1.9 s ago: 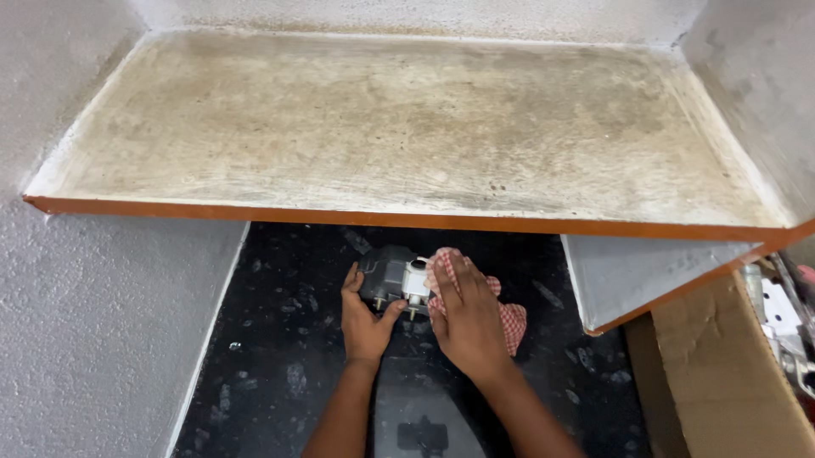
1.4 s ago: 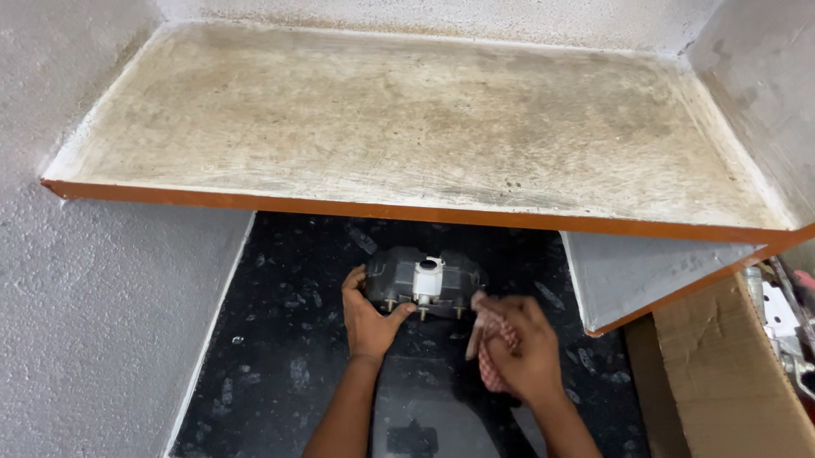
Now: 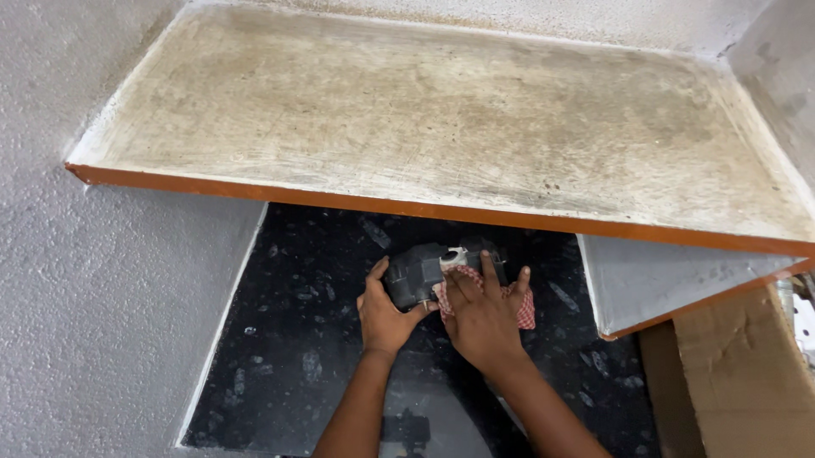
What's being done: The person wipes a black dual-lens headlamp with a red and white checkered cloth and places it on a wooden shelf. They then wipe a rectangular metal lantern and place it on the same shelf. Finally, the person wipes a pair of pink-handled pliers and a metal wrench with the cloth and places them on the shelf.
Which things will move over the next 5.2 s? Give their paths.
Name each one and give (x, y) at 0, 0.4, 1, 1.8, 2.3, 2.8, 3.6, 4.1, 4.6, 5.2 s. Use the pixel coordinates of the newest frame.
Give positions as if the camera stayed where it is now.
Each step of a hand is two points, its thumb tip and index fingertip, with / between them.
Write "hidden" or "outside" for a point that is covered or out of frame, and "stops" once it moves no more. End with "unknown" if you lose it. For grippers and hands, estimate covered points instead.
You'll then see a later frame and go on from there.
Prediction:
red and white checkered cloth: (485, 294) (486, 302) (464, 287) (501, 295) (520, 312) (537, 299) (541, 336) (506, 364) (493, 309) (482, 361)
right hand: (451, 315)/(449, 279) (456, 316)/(450, 289) (468, 290)/(462, 258) (502, 293)/(501, 251) (498, 321)/(497, 280) (489, 266)/(490, 238) (489, 310)/(489, 295) (454, 360)/(454, 331) (428, 303)/(425, 272) (461, 344)/(455, 323)

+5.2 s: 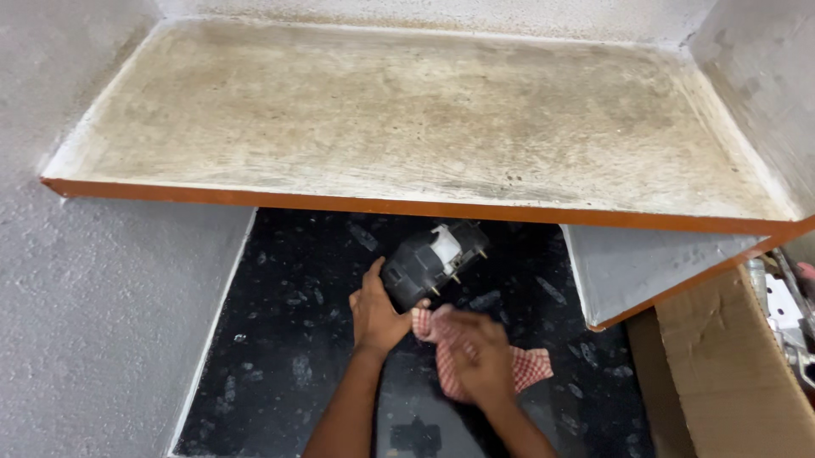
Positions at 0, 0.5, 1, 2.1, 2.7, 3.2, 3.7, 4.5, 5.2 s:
black dual-lens headlamp: (434, 261) (430, 260) (433, 267) (442, 273) (439, 265) (441, 266) (446, 269) (434, 284) (435, 272)
red and white checkered cloth: (474, 354) (479, 326) (517, 312) (521, 288) (462, 333) (478, 328) (538, 297) (532, 317) (527, 322)
left hand: (427, 307)/(379, 261) (413, 294)/(373, 263) (409, 292)/(378, 265) (414, 294)/(385, 268) (416, 294)/(381, 272) (414, 293)/(382, 264) (415, 293)/(385, 250) (393, 288)/(366, 251) (400, 293)/(399, 268)
right hand: (452, 338)/(445, 318) (429, 327)/(421, 301) (491, 286)/(497, 258) (530, 268)/(542, 244) (445, 301)/(466, 284) (470, 310)/(483, 289) (510, 277)/(514, 254) (490, 320)/(496, 298) (477, 343)/(474, 317)

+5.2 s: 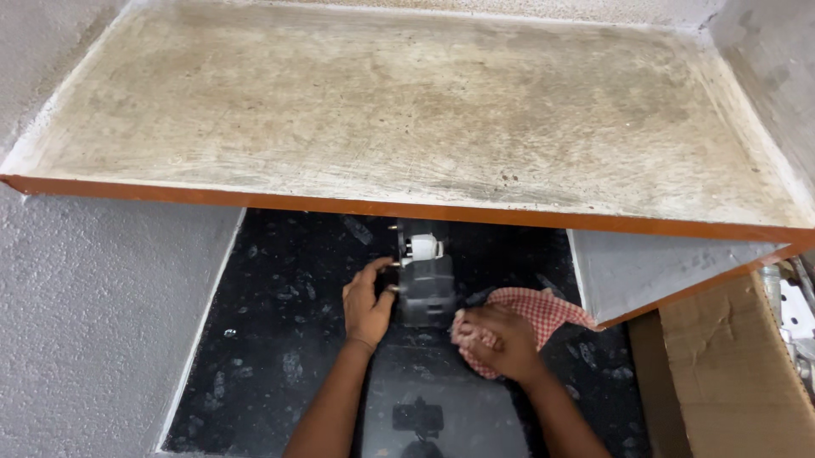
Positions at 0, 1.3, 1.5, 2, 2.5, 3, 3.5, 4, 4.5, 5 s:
black dual-lens headlamp: (425, 267) (435, 264) (435, 264) (427, 265) (436, 280) (429, 285) (454, 272) (448, 278) (442, 274) (440, 268)
red and white checkered cloth: (520, 322) (506, 326) (517, 296) (510, 275) (540, 313) (453, 283) (493, 312) (488, 314) (467, 329) (479, 315)
left hand: (388, 288)/(387, 262) (427, 312)/(385, 253) (417, 305)/(388, 251) (417, 306)/(392, 250) (412, 318)/(404, 253) (417, 319)/(409, 254) (418, 322)/(407, 257) (421, 320)/(406, 254) (393, 289)/(390, 247) (388, 281)/(390, 246)
right hand: (466, 342)/(464, 315) (497, 308)/(493, 294) (512, 279)/(507, 263) (445, 232)/(445, 221) (460, 264)/(465, 254) (453, 285)/(446, 254) (412, 305)/(409, 295) (457, 311)/(474, 292) (403, 350)/(396, 340) (405, 308)/(398, 293)

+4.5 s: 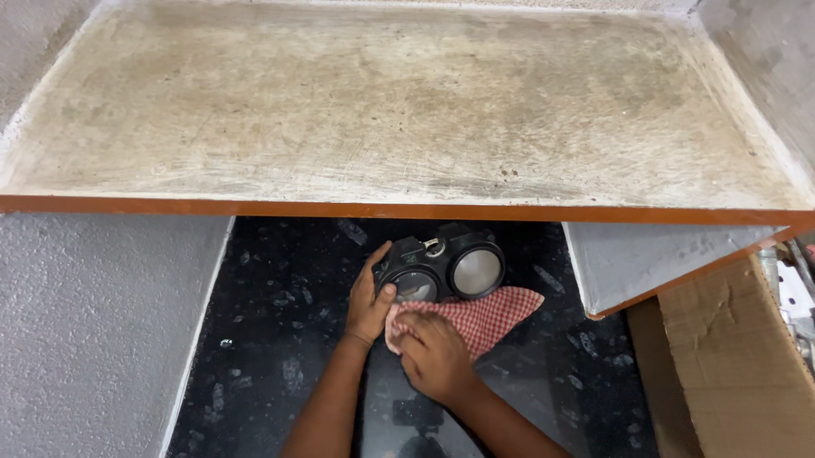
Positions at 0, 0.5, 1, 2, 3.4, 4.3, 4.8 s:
black dual-lens headlamp: (441, 268) (438, 262) (439, 267) (438, 269) (439, 265) (445, 271) (453, 314)
red and white checkered cloth: (469, 322) (481, 307) (475, 331) (518, 287) (520, 292) (527, 302) (525, 319)
left hand: (392, 286)/(386, 244) (387, 279)/(386, 243) (389, 276)/(387, 244) (385, 274)/(383, 243) (391, 274)/(384, 241) (415, 294)/(382, 248) (417, 327)/(389, 273)
right hand: (406, 346)/(398, 338) (406, 305)/(398, 289) (433, 344)/(422, 324) (463, 281)/(450, 266) (522, 296)/(536, 263) (492, 315)/(518, 272) (508, 283)/(529, 251)

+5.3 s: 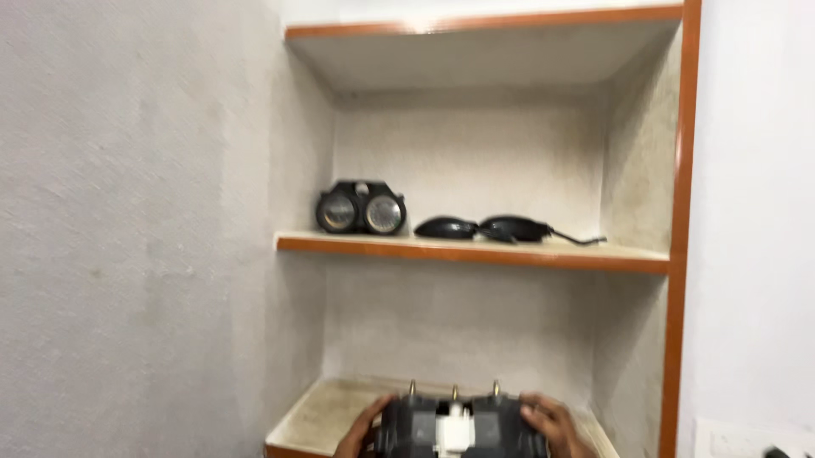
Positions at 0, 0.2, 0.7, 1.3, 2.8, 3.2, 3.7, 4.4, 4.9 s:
black dual-lens headlamp: (458, 430) (433, 281) (399, 185) (380, 185) (364, 186) (366, 188) (366, 200) (366, 200) hidden
left hand: (398, 443)/(385, 372) (385, 322)/(363, 256) (361, 199)/(337, 161) (350, 193)/(327, 167) (347, 199)/(328, 180) (351, 205)/(329, 186) (352, 241)/(331, 213) outside outside
right hand: (518, 429)/(520, 402) (474, 321)/(499, 258) (424, 206)/(449, 158) (399, 200)/(434, 186) (395, 202)/(408, 158) (401, 193)/(404, 157) (420, 224)/(433, 219) (663, 450)/(647, 432) outside

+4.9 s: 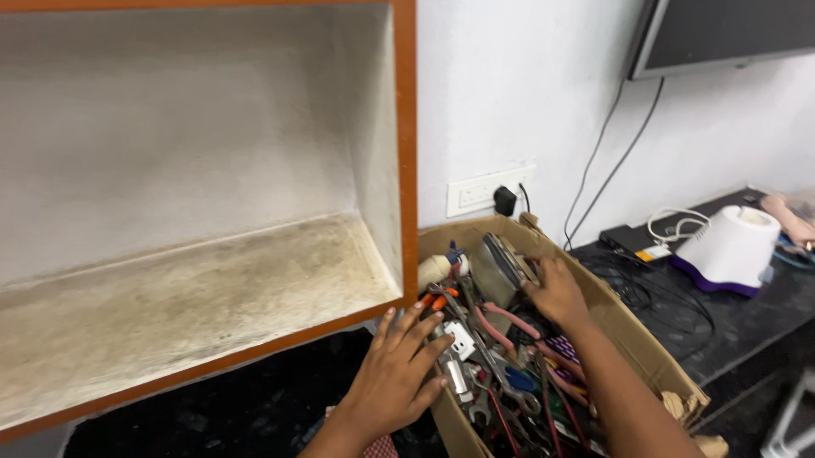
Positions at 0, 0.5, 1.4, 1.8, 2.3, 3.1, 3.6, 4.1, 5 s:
red and white checkered cloth: (373, 447) (373, 447) (373, 447) (373, 447) (373, 447) (373, 447) (373, 447) (351, 410) (216, 431)
rectangular metal lantern: (500, 270) (487, 264) (505, 261) (530, 239) (479, 308) (248, 452) (239, 419) (241, 414) (240, 409)
left hand: (443, 382)/(448, 338) (448, 365)/(456, 342) (443, 358)/(453, 351) (441, 365)/(446, 332) (444, 399)/(411, 324) outside/(188, 452) outside/(182, 434) (238, 453)/(184, 427) outside/(195, 433)
right hand: (522, 282)/(534, 263) (489, 287)/(522, 256) (502, 294)/(524, 291) (554, 283)/(554, 281) (555, 339)/(537, 309) (289, 412)/(279, 400) (272, 397)/(258, 371) (327, 417)/(331, 394) (236, 445)/(221, 427)

